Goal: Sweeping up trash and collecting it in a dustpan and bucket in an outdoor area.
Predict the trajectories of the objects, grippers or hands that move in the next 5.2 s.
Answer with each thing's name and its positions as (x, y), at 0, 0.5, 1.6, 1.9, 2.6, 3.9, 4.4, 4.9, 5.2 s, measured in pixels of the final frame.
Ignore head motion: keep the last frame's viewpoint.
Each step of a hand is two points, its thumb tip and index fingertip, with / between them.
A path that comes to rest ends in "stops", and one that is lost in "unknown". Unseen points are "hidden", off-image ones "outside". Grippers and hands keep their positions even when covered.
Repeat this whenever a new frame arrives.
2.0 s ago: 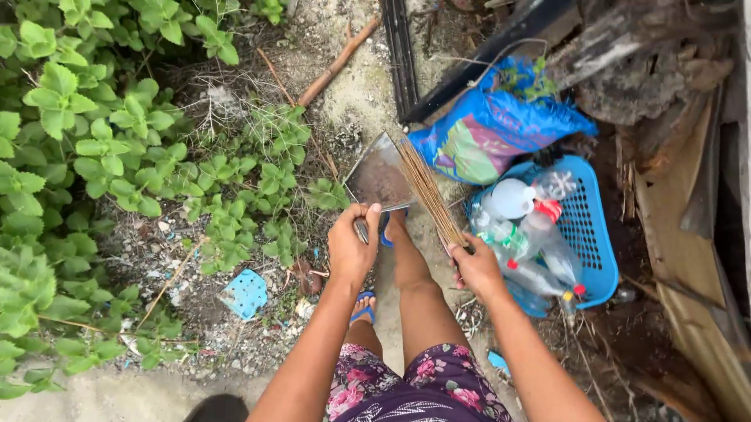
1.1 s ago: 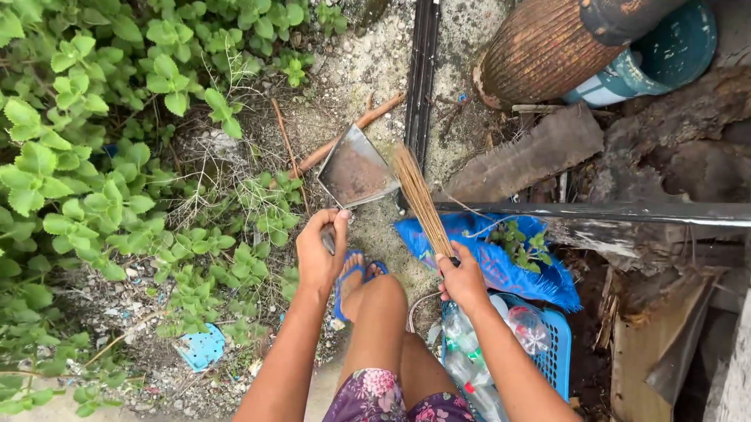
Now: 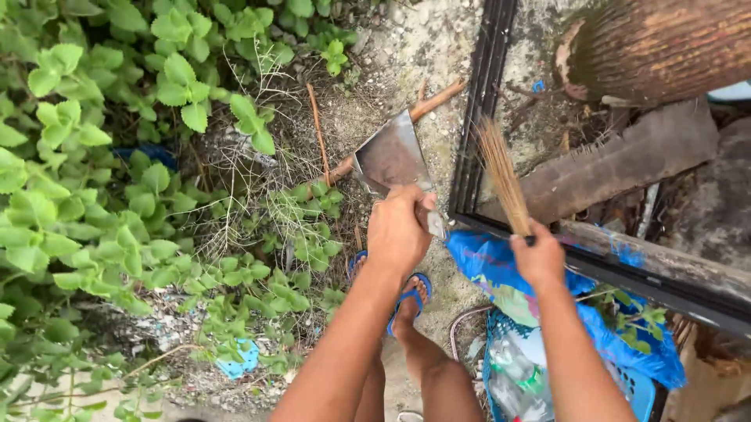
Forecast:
stick broom: (505, 182) (480, 201) outside (509, 25) (490, 28) (467, 86) (478, 100) (476, 98) (468, 118)
metal dustpan with long handle: (393, 162) (381, 160) outside outside outside (400, 73) stops
thick brown wooden stick: (356, 161) (356, 161) (356, 161) (356, 161) (356, 161) (356, 161) (385, 153) (396, 165) (414, 186)
left hand: (431, 198)/(423, 202) (389, 200)/(381, 211) outside outside outside (377, 165)/(368, 157) (381, 166)/(371, 157) (385, 183)/(384, 162) (391, 192)/(394, 184)
right hand: (515, 236)/(531, 220) (507, 280)/(522, 257) (565, 36)/(566, 17) (545, 75)/(544, 67) (555, 74)/(553, 50) (483, 156)/(496, 136) (485, 170)/(498, 155) (493, 167)/(507, 148) (499, 189)/(507, 168)

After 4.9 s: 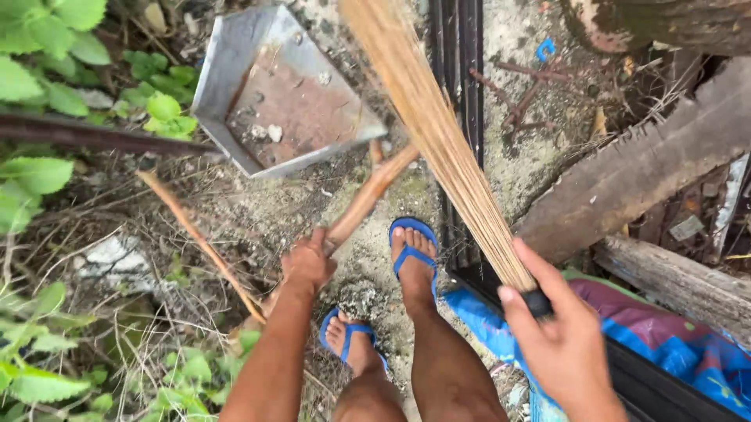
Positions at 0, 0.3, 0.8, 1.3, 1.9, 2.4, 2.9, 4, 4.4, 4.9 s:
stick broom: (437, 141) (430, 180) (596, 178) (408, 209) (378, 316) outside (481, 60) (520, 121) (487, 193) (422, 270)
metal dustpan with long handle: (284, 100) (284, 100) (284, 100) (284, 100) (284, 100) (273, 183) (281, 172) (281, 180) (283, 186) (277, 192)
thick brown wooden stick: (340, 232) (376, 263) (331, 335) outside (20, 385) stops
left hand: (331, 262)/(322, 229) (344, 277)/(345, 260) (288, 335)/(282, 320) (196, 403)/(159, 398) (291, 364)/(19, 250) outside (219, 365)/(223, 403) (226, 386)/outside (212, 400)/outside (204, 411)/outside
right hand: (505, 290)/(523, 241) (527, 337)/(533, 278) outside outside/(553, 340) outside/(516, 397) (590, 50)/outside (683, 248)/(679, 128) (622, 308)/(626, 211) (579, 380)/(577, 293) outside/(601, 353)

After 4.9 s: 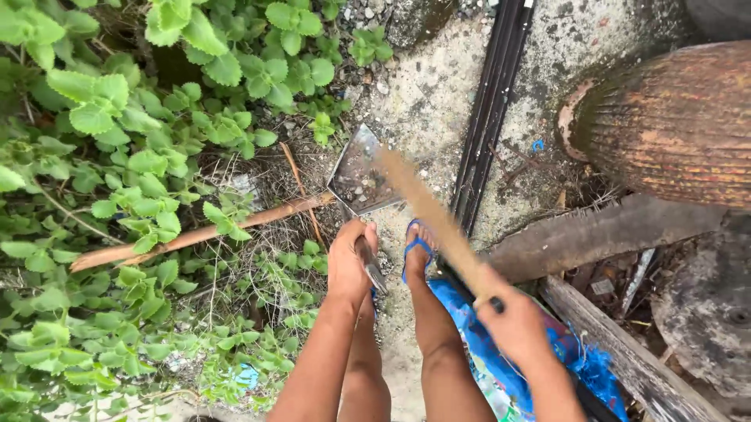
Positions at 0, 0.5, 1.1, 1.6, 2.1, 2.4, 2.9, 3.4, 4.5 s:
stick broom: (434, 220) (410, 200) (512, 147) (418, 167) (473, 171) (388, 226) (452, 213) (474, 170) (462, 243)
metal dustpan with long handle: (365, 176) (365, 174) (417, 184) (384, 208) (384, 212) (379, 212) (384, 216) (382, 215) (366, 238)
left hand: (373, 226)/(366, 240) (352, 253)/(353, 254) (366, 279)/(368, 276) (350, 285)/(359, 299) (363, 272)/(367, 275) (365, 278)/(368, 281) (368, 295)/(365, 285) (369, 292)/(368, 296) (359, 303)/(353, 312)
right hand: (479, 299)/(484, 263) (444, 268)/(449, 261) (516, 229)/(541, 206) (440, 233)/(447, 232) (498, 243)/(508, 211) (423, 295)/(425, 276) (471, 286)/(476, 279) (478, 247)/(487, 243) (475, 321)/(493, 292)

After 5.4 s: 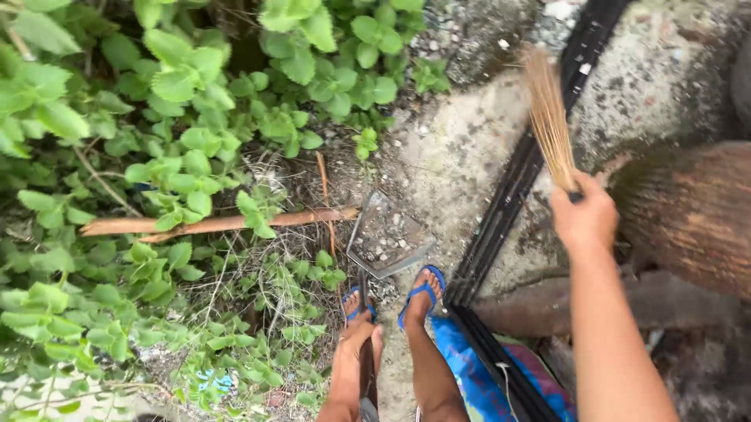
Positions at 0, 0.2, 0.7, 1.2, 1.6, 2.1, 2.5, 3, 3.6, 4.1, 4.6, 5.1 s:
stick broom: (552, 123) (463, 172) (441, 198) (506, 212) (483, 307) (449, 360) (410, 242) (383, 284) (428, 310) (411, 322) (406, 298) (444, 270)
metal dustpan with long handle: (386, 238) (386, 237) (392, 238) (390, 263) (375, 291) (362, 324) (352, 322) (329, 317) (294, 322) (309, 320) (326, 320) (336, 345)
left hand: (376, 330)/(374, 328) (379, 329)/(376, 330) (382, 329)/(379, 332) (361, 373)/(359, 378) (328, 409)/(323, 412) outside outside outside outside outside outside (322, 419)/(323, 417)
right hand: (555, 190)/(572, 172) (488, 239)/(492, 214) (469, 259)/(470, 245) (521, 282)/(534, 268) (506, 367)/(522, 344) outside/(481, 401) (436, 310)/(438, 304) (418, 337)/(427, 317) (461, 375)/(470, 346) (448, 382)/(445, 352) (438, 371)/(443, 362) (458, 339)/(472, 335)

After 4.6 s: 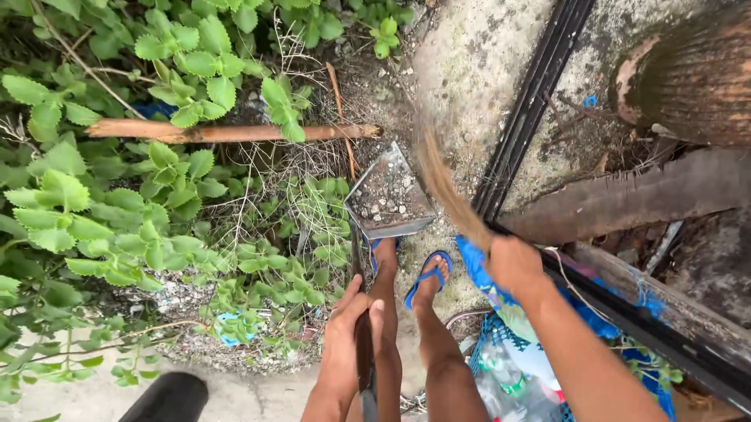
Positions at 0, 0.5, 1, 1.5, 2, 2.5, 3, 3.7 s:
stick broom: (448, 197) (487, 162) (522, 201) (517, 280) (477, 305) (473, 284) (424, 312) (466, 287)
metal dustpan with long handle: (388, 196) (403, 220) (420, 259) (418, 279) (404, 327) (402, 380) (392, 411) (402, 411)
left hand: (378, 307)/(373, 319) (398, 295)/(396, 297) (420, 313)/(422, 305) (394, 375)/(401, 363) outside/(391, 412) outside outside outside
right hand: (491, 262)/(493, 254) (508, 228)/(519, 225) (543, 254)/(547, 231) (552, 336)/(557, 305) (519, 352)/(508, 321) (499, 331)/(508, 301) (441, 341)/(444, 322) (493, 333)/(495, 307)

